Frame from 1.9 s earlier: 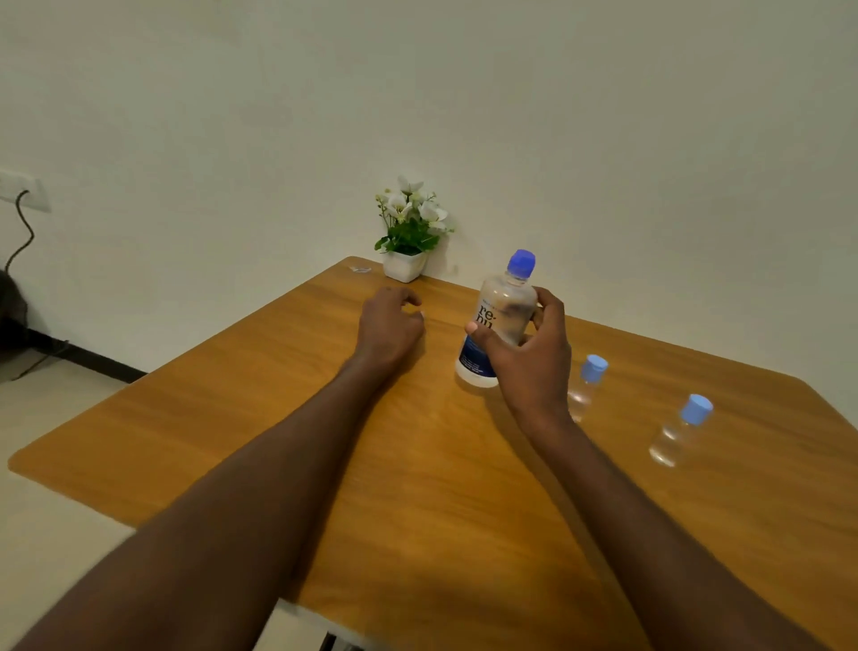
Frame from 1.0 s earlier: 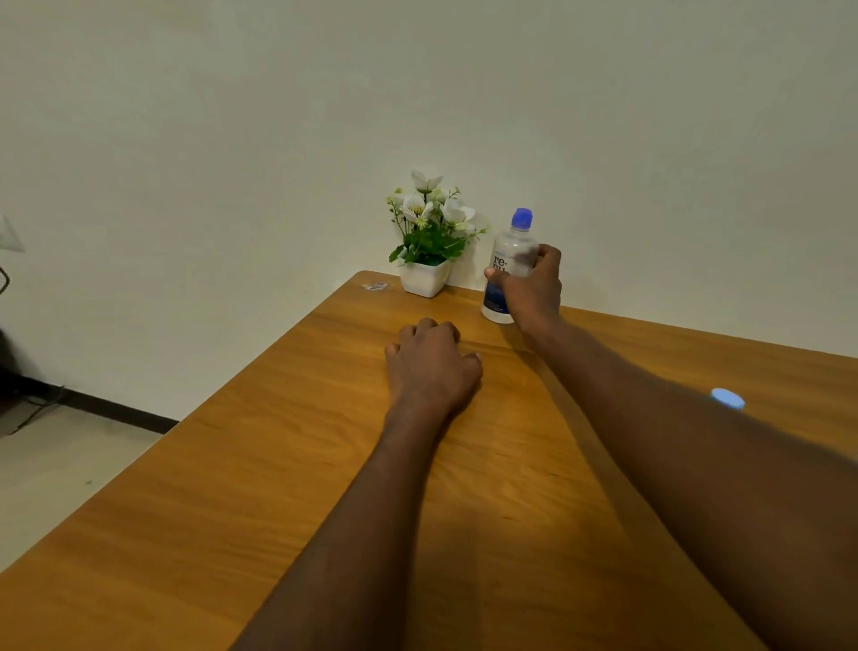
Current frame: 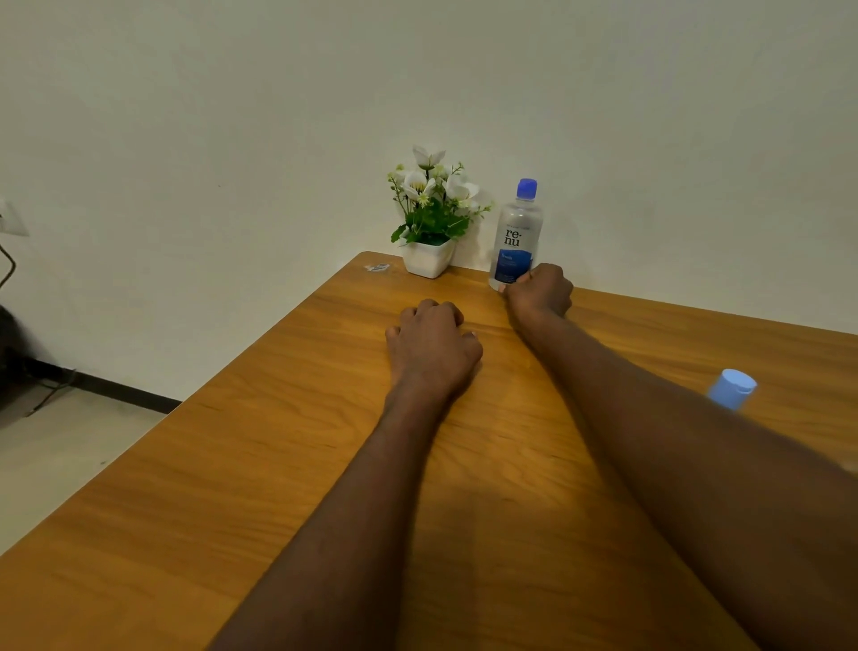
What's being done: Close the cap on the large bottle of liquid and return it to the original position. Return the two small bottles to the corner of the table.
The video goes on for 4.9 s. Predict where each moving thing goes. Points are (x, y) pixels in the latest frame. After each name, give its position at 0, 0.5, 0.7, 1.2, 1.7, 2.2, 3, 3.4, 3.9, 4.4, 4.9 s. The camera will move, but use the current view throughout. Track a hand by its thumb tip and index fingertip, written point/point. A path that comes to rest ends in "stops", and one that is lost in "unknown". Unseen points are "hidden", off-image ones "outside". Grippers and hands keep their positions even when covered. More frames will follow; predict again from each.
left hand: (472, 328)/(459, 312) (474, 330)/(461, 314) (475, 329)/(461, 313) (466, 326)/(476, 328) (479, 298)/(474, 315) outside outside/(840, 489) outside outside outside/(829, 349) outside/(839, 359)
right hand: (505, 282)/(529, 275) (508, 282)/(526, 276) (503, 280)/(527, 276) (498, 274)/(518, 272) (517, 350)/(500, 346) outside outside outside outside outside outside

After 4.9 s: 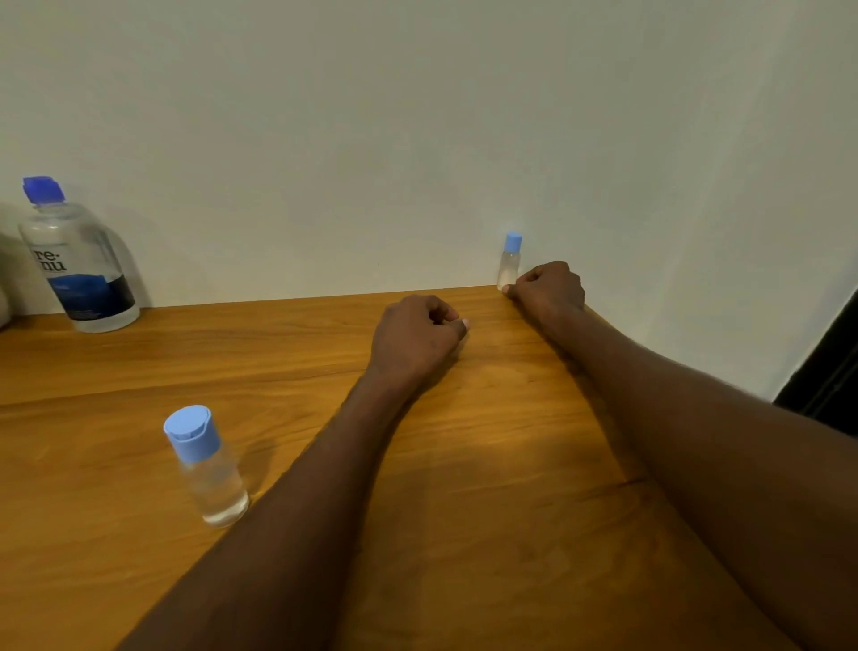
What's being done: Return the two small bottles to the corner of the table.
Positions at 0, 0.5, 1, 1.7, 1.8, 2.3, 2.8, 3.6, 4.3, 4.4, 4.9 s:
small clear bottle with light blue cap: (208, 466) (208, 466) (208, 466) (208, 466) (208, 466) (208, 466) (213, 462) (332, 417) (435, 347) (453, 319) (497, 279)
left hand: (464, 314)/(456, 318) (463, 315)/(457, 320) (453, 308)/(447, 316) (189, 619)/outside (84, 589)/outside (180, 513)/(155, 498) (172, 522)/(198, 458) (163, 513)/(189, 465) (329, 383)/(337, 360) (352, 365)/(355, 347) (391, 332)/(370, 322)
right hand: (504, 284)/(521, 287) (502, 286)/(537, 270) (502, 295)/(509, 301) (370, 460)/(371, 452) (284, 478)/(336, 436) (169, 500)/(268, 395) (183, 489)/(231, 436) (347, 416)/(325, 403) (433, 364)/(411, 351) (449, 332)/(440, 321) (486, 289)/(510, 275)

